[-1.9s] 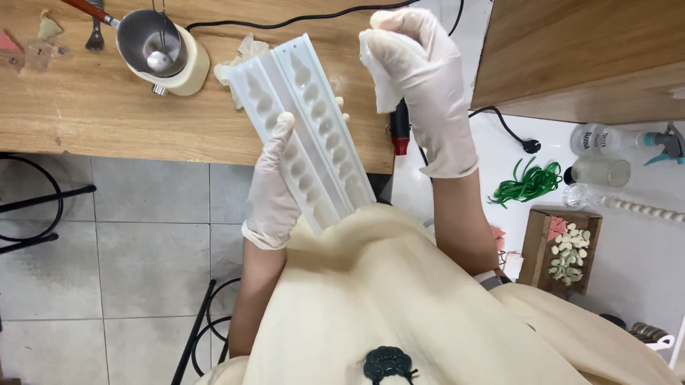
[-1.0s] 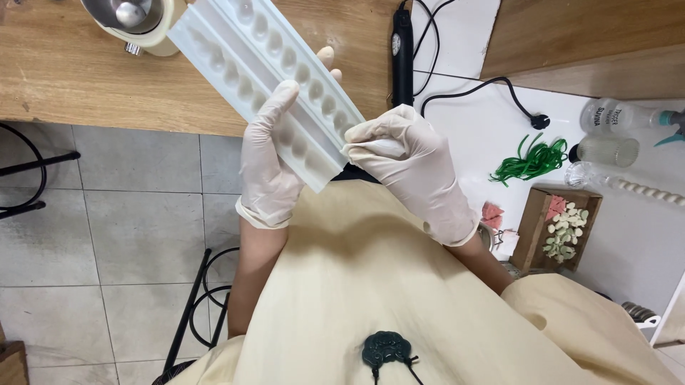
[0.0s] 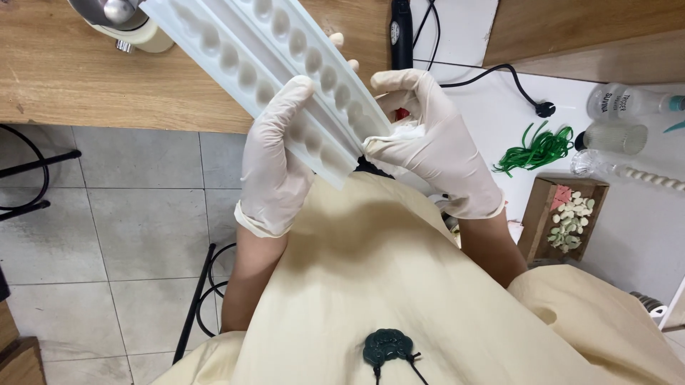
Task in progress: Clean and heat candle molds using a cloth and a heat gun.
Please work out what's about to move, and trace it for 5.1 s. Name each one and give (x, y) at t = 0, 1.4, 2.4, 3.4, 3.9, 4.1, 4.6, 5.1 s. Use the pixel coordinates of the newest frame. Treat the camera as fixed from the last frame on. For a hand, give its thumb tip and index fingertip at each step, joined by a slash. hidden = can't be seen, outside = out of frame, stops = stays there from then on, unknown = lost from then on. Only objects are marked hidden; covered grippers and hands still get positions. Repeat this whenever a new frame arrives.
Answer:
translucent white silicone spiral candle mold: (273, 68) (256, 63) (305, 78) (305, 78) (291, 76) stops
small white wiping cloth: (396, 134) (380, 121) (363, 138) (341, 103) (317, 91) (314, 90) (305, 78) (302, 57)
left hand: (304, 84)/(316, 42) (307, 100)/(285, 50) (311, 112)/(284, 68) (304, 98)/(309, 84) (293, 85)/(292, 79) stops
right hand: (365, 141)/(374, 88) (360, 129)/(354, 106) (348, 141)/(348, 139) (325, 103)/(335, 106) (309, 93)/(314, 90) (311, 90)/(317, 88) (308, 74)/(312, 75) (306, 53)/(309, 52)

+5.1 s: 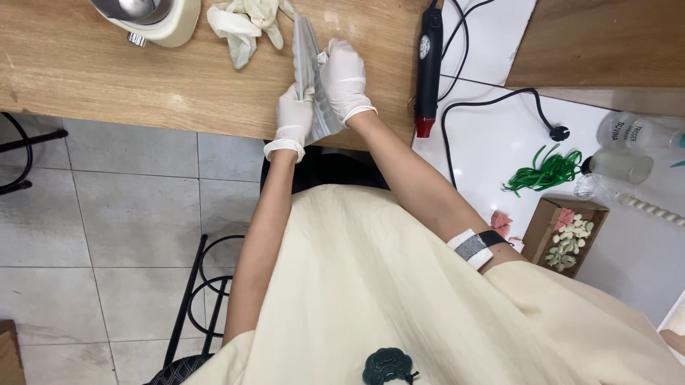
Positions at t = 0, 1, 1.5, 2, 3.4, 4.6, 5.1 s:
translucent white silicone spiral candle mold: (310, 77) (305, 77) (306, 96) (301, 91) (303, 81) stops
small white wiping cloth: (322, 58) (345, 23) (359, 1) (414, 80) (351, 119) hidden hidden
left hand: (312, 87)/(311, 80) (310, 88)/(309, 85) (315, 105)/(309, 95) (309, 97)/(293, 84) (333, 123)/(289, 90) (329, 127)/(279, 89) (329, 127)/(280, 88)
right hand: (327, 54)/(331, 53) (305, 10)/(307, 9) outside (420, 73)/(393, 64) (349, 121)/(355, 120) (351, 113)/(354, 114) (340, 109)/(348, 107)

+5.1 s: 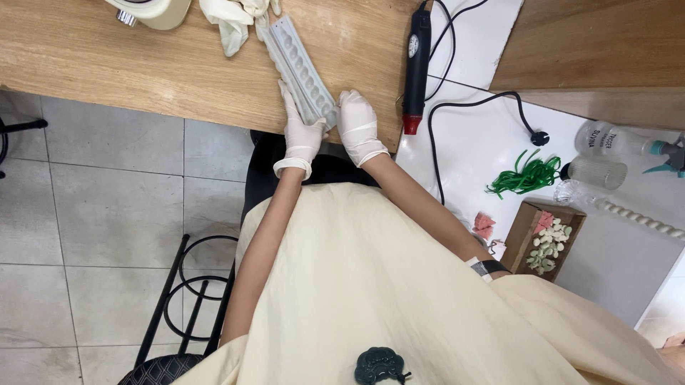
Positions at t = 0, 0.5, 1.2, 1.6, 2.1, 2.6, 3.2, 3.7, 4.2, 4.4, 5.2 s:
translucent white silicone spiral candle mold: (301, 74) (297, 74) (297, 79) (302, 90) (293, 84) (302, 84) stops
small white wiping cloth: hidden hidden hidden (330, 17) (359, 126) (335, 126) (339, 132) (337, 138) (333, 134) (329, 132) hidden
left hand: (323, 122)/(276, 81) (326, 125)/(282, 88) (321, 127)/(286, 92) (327, 136)/(296, 103) (308, 116)/(280, 89) (311, 121)/(284, 90) (315, 119)/(295, 96) (316, 120)/(293, 95) (316, 121)/(285, 92) (317, 121)/(286, 91) (319, 118)/(278, 82)
right hand: (334, 107)/(342, 105) (317, 77)/(323, 70) (293, 17)/(290, 15) (325, 1)/outside (360, 120)/(360, 112) (326, 128)/(331, 125) (333, 123)/(335, 124) (332, 128)/(329, 121) (326, 130)/(330, 125) (323, 129)/(329, 127) (317, 114)/(321, 111)

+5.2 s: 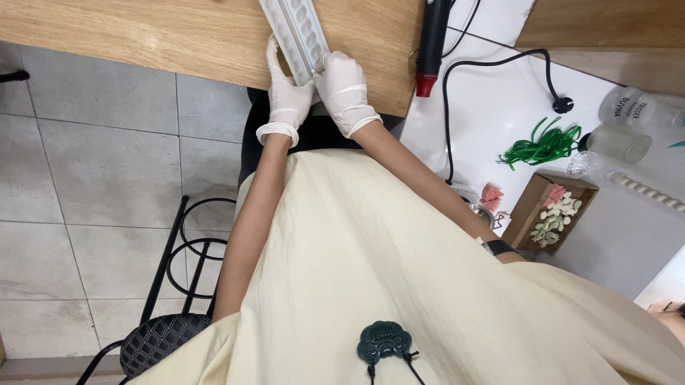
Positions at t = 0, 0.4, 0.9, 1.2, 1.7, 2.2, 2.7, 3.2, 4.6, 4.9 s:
translucent white silicone spiral candle mold: (296, 34) (296, 30) (296, 33) (300, 33) (304, 36) (300, 37) (301, 38) (300, 36) (313, 45) (308, 42)
small white wiping cloth: hidden hidden (333, 78) (325, 82) (319, 57) hidden hidden hidden outside outside
left hand: (319, 78)/(272, 34) (317, 73)/(274, 41) (308, 57)/(298, 40) (312, 61)/(309, 47) (311, 65)/(309, 51) (310, 69)/(307, 59) (313, 68)/(311, 59) (314, 66)/(310, 56) (320, 76)/(318, 66) (316, 69)/(311, 60)
right hand: (316, 73)/(321, 69) (311, 63)/(317, 60) (323, 65)/(324, 59) (317, 69)/(324, 66) (309, 65)/(320, 60) (306, 44)/(317, 38) (304, 26)/(312, 23) outside/(301, 5) outside outside

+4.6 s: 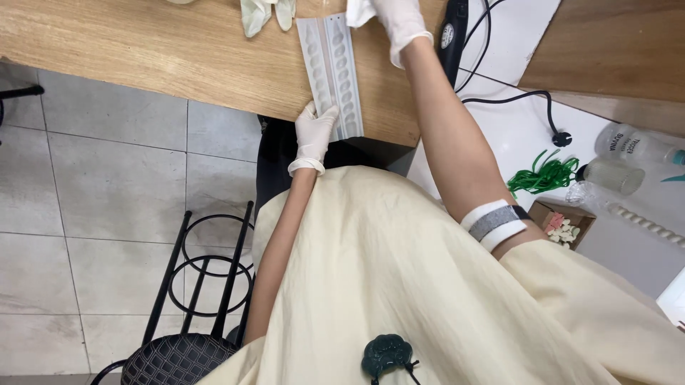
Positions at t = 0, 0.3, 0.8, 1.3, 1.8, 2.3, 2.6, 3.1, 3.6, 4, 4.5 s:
translucent white silicone spiral candle mold: (330, 78) (325, 75) (333, 76) (324, 76) (327, 76) (325, 76) (323, 76) (342, 76) (400, 101) (397, 121) (404, 147)
small white wiping cloth: (360, 12) (387, 35) (371, 79) (352, 78) (343, 64) (360, 68) (372, 70) (396, 75) (452, 126) (458, 163) (447, 179)
left hand: (336, 107)/(333, 96) (332, 101)/(327, 91) (340, 74)/(327, 78) (327, 75)/(318, 61) (331, 73)/(326, 61) (330, 78)/(328, 69) (327, 80)/(324, 67) (342, 66)/(346, 60) (392, 87)/(431, 65) (382, 99)/(424, 77) (391, 118)/(423, 114)
right hand: outside (396, 20)/(391, 9) (368, 71)/(367, 53) (347, 68)/(345, 59) (337, 66)/(341, 63) (334, 57)/(337, 57) (325, 40)/(331, 41) (401, 50)/(390, 37) (439, 125)/(446, 101) (444, 158)/(452, 147) (432, 175)/(449, 158)

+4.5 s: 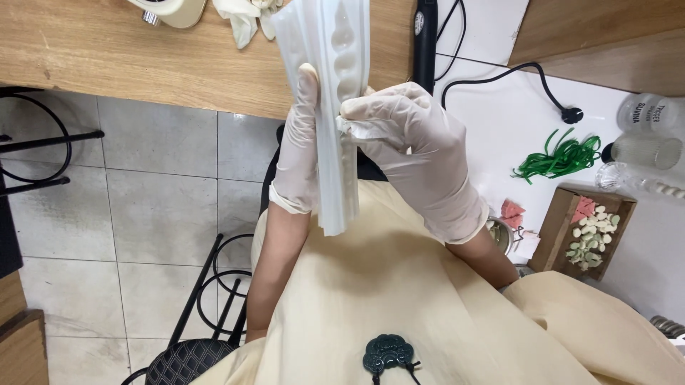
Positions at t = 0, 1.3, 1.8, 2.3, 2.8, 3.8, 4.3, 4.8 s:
translucent white silicone spiral candle mold: (333, 107) (330, 174) (331, 174) (331, 171) (331, 171) (322, 156) (323, 148) (322, 146)
small white wiping cloth: (364, 128) (411, 50) (409, 67) (397, 66) (391, 76) (364, 132) (355, 159) (340, 203)
left hand: (302, 73)/(354, 75) (322, 111)/(353, 138) (330, 115)/(364, 141) (328, 115)/(356, 152) (335, 116)/(360, 150) (312, 97)/(344, 128) (306, 89)/(342, 102) (304, 87)/(344, 114)
right hand: (353, 128)/(356, 103) (390, 47)/(395, 35) (403, 62)/(390, 63) (371, 75)/(373, 59) (364, 77)/(394, 60) (338, 126)/(372, 130) (333, 162)/(363, 155) (333, 210)/(360, 201)

